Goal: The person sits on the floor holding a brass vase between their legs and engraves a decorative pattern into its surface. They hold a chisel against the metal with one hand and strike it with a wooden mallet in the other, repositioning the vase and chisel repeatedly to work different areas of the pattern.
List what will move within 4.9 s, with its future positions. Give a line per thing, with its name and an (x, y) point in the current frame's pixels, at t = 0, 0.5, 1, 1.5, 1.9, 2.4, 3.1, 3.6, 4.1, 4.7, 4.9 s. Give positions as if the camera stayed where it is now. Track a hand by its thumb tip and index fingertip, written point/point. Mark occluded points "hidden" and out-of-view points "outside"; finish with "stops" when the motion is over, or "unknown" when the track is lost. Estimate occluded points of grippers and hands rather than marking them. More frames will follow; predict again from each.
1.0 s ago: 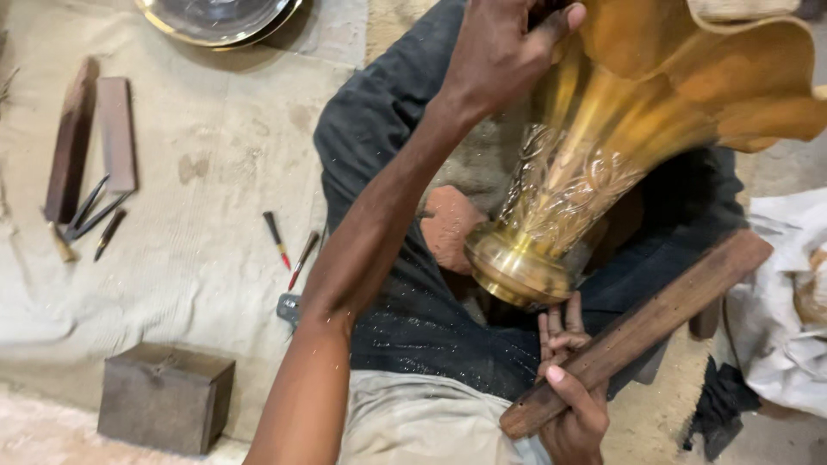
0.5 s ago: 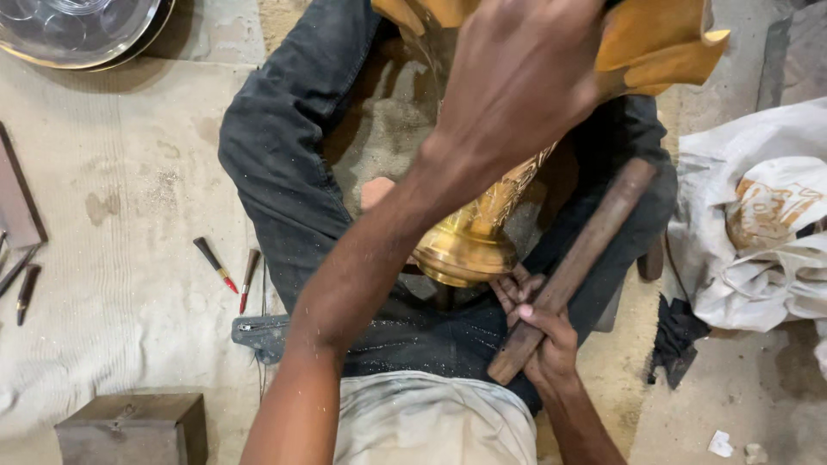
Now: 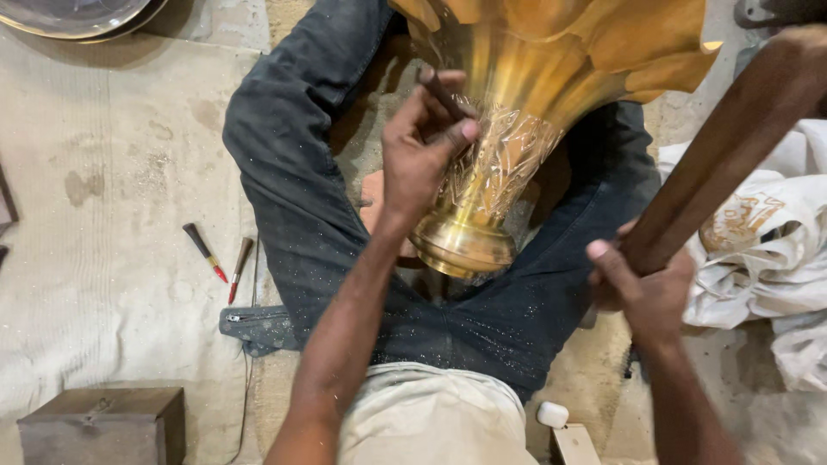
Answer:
brass vase: (517, 116) (485, 126) stops
flat wooden mallet stick: (717, 155) (586, 99) (553, 69) (553, 45) (530, 42) (527, 70) (538, 23) (514, 28) (507, 73) (509, 55) (508, 112)
dark metal chisel: (446, 99) (471, 110) (474, 110) (471, 108) (464, 111) (467, 120) (458, 121) (456, 126) (451, 136) (453, 147) (458, 159)
left hand: (482, 123)/(467, 75) (500, 122)/(502, 79) (503, 125)/(506, 71) (500, 123)/(499, 82) (495, 124)/(489, 85) (490, 124)/(483, 91) (485, 126)/(476, 89) (479, 132)/(464, 93) (477, 140)/(454, 104) (483, 144)/(465, 131) (486, 146)/(469, 130)
right hand: (598, 247)/(621, 239) (641, 172)/(678, 121) (661, 113)/(682, 69) (653, 111)/(691, 66) (654, 79)/(674, 43) (656, 90)/(651, 56) (644, 72)/(645, 56) (655, 77)/(653, 61) (645, 81)/(639, 63) (644, 81)/(629, 57) (633, 95)/(623, 81)

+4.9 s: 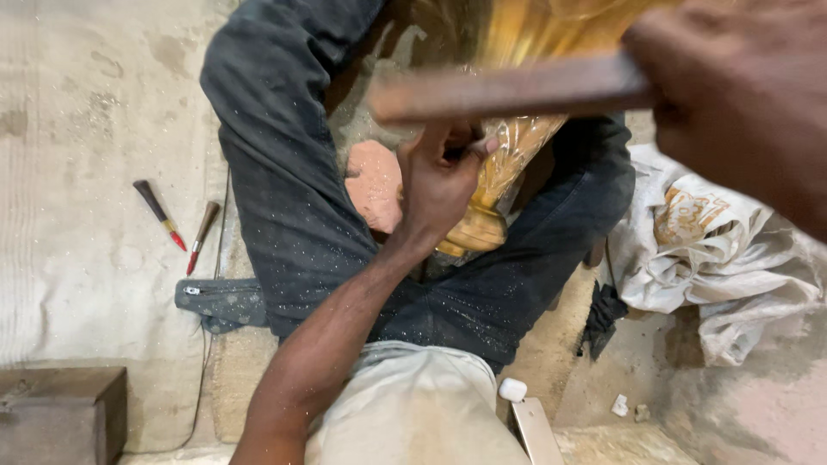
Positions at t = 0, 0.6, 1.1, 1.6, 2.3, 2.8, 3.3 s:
flat wooden mallet stick: (530, 90) (532, 47) (656, 63) (592, 78) (551, 102) (538, 97) (535, 109)
dark metal chisel: (476, 133) (468, 125) (512, 116) (510, 125) (494, 134) (493, 134) (491, 142)
left hand: (505, 123)/(491, 104) (497, 131)/(482, 109) (515, 141)/(532, 82) (505, 145)/(526, 100) (504, 143)/(504, 105) (498, 149)/(498, 109) (495, 152)/(495, 113)
right hand: (655, 87)/(648, 72) (667, 98)/(667, 70) (656, 146)/(723, 101) (661, 132)/(680, 100) (659, 131)/(667, 108) (689, 110)/(672, 100) (663, 133)/(657, 125)

